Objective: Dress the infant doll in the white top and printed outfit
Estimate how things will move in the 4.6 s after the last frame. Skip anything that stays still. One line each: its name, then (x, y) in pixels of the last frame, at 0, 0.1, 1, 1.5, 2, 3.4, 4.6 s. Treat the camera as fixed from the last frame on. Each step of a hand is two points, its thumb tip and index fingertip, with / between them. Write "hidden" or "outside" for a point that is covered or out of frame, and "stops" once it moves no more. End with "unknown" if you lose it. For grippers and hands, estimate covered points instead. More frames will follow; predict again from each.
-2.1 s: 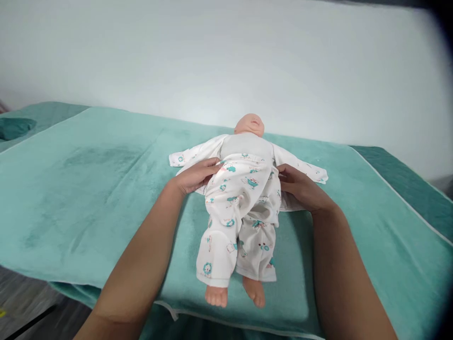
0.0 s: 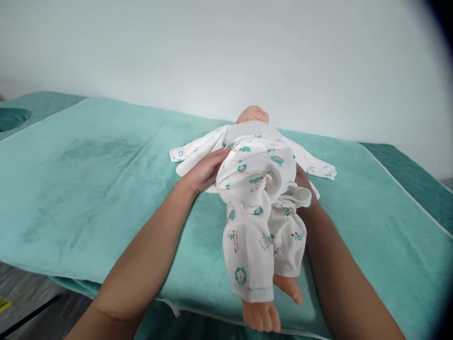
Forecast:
infant doll: (256, 165) (254, 165) (251, 167) (250, 168) (246, 167) (247, 164) (249, 153)
white printed baby pants: (261, 203) (256, 203) (248, 204) (247, 207) (241, 197) (243, 195) (247, 192)
left hand: (234, 152)/(242, 153) (234, 150)/(237, 155) (229, 146)/(225, 152) (247, 155)/(242, 151) (225, 131)/(222, 136) (224, 151)/(221, 154) (235, 156)/(234, 161)
right hand: (273, 170)/(275, 161) (272, 171)/(274, 162) (281, 168)/(276, 165) (282, 162)/(278, 158) unknown

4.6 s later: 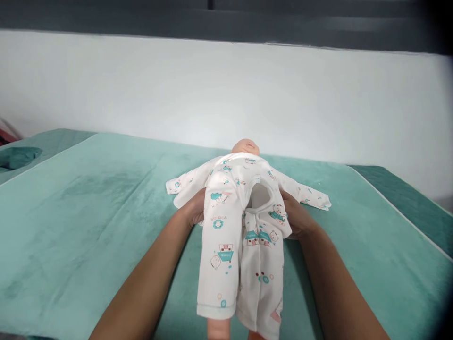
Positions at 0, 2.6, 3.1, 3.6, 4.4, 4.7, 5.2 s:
infant doll: (243, 189) (252, 188) (253, 190) (251, 189) (251, 193) (248, 194) (244, 194)
white printed baby pants: (243, 230) (255, 235) (255, 237) (256, 239) (254, 239) (250, 237) (244, 238)
left hand: (229, 193)/(229, 197) (231, 189)/(233, 186) (231, 184)/(233, 180) (229, 182)/(231, 180) (230, 187)/(233, 183) (219, 176)/(223, 174) (239, 167)/(234, 170)

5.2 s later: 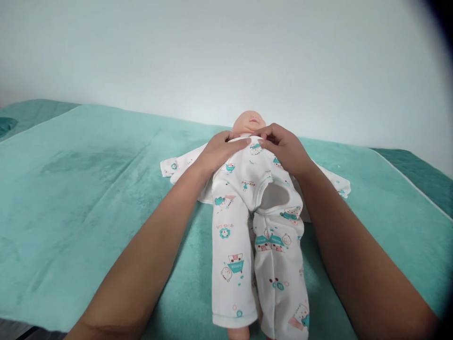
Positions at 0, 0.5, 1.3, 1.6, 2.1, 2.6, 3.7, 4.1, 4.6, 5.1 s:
white printed baby pants: (255, 224) (253, 223) (253, 221) (256, 227) (258, 232) (259, 266) (270, 266) (266, 264) (266, 274) (273, 284)
left hand: (250, 140)/(242, 145) (233, 141)/(230, 138) (229, 148)/(238, 143) (215, 188)/(225, 177) (217, 319)/(227, 306) outside outside outside outside outside
right hand: (258, 141)/(263, 143) (260, 141)/(263, 145) (274, 147)/(271, 145) (294, 223)/(290, 195) (267, 328)/(251, 325) outside outside outside outside (346, 322)/(332, 324)

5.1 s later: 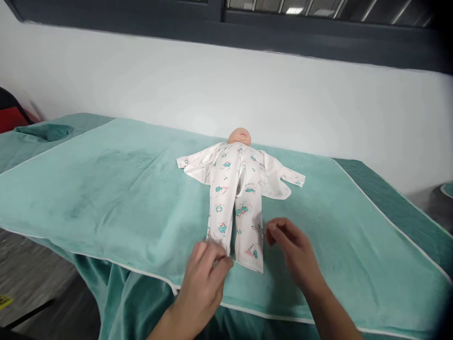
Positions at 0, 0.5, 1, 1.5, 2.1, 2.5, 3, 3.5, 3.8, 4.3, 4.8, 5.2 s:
left hand: (219, 264)/(233, 267) (208, 202)/(215, 199) (213, 185)/(216, 180) (218, 190)/(221, 189) (220, 190)/(223, 183) (221, 190)/(222, 184) (216, 189)/(214, 194) (208, 184)/(210, 187) (195, 180)/(196, 174) (194, 177)/(190, 170) (198, 164)/(201, 164) (223, 159)/(228, 157)
right hand: (271, 224)/(268, 232) (232, 146)/(236, 147) (226, 143)/(228, 144) (260, 197)/(254, 191) (252, 196)/(249, 192) (253, 194)/(248, 190) (254, 199)/(251, 198) (275, 196)/(269, 193) (282, 189)/(288, 193) (241, 186)/(239, 187) (261, 199)/(257, 199) (248, 154)/(245, 155)

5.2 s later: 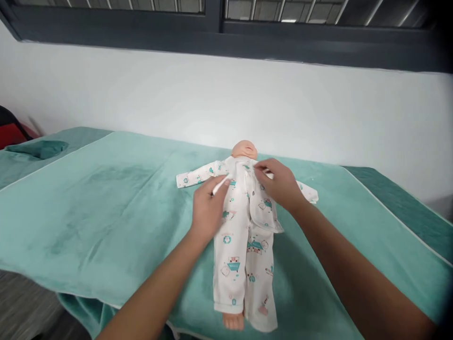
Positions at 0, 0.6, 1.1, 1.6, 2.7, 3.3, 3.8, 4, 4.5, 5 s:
left hand: (230, 181)/(235, 177) (235, 177)/(242, 176) (244, 204)/(253, 197) (229, 174)/(236, 168) (249, 150)/(248, 155) (247, 151)/(248, 154) (244, 157)/(246, 154) (241, 160)/(245, 158) (246, 167)/(247, 171) (250, 168)/(248, 172)
right hand: (256, 171)/(253, 172) (234, 160)/(231, 161) (250, 165)/(237, 168) (249, 162)/(257, 167) (253, 153)/(251, 156) (247, 159)/(249, 156) (243, 165)/(247, 156) (244, 173)/(251, 166) (253, 174)/(252, 177) (254, 171)/(254, 170)

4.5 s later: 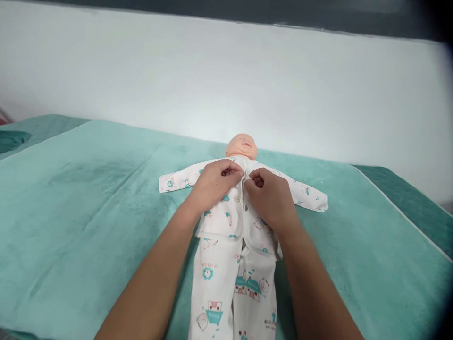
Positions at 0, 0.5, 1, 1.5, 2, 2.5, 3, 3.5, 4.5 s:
left hand: (243, 173)/(243, 178) (248, 176)/(245, 179) (249, 172)/(247, 178) (249, 173)/(246, 179) (248, 176)/(242, 180) (249, 179)/(242, 176) (244, 181)/(243, 179) (244, 206)/(243, 208) (251, 202)/(248, 204)
right hand: (251, 182)/(250, 185) (253, 179)/(253, 177) (252, 177)/(252, 174) (253, 174)/(255, 173) (250, 183)/(250, 175) (245, 187)/(246, 176) (246, 182)/(249, 176) (250, 214)/(255, 212) (255, 198)/(265, 211)

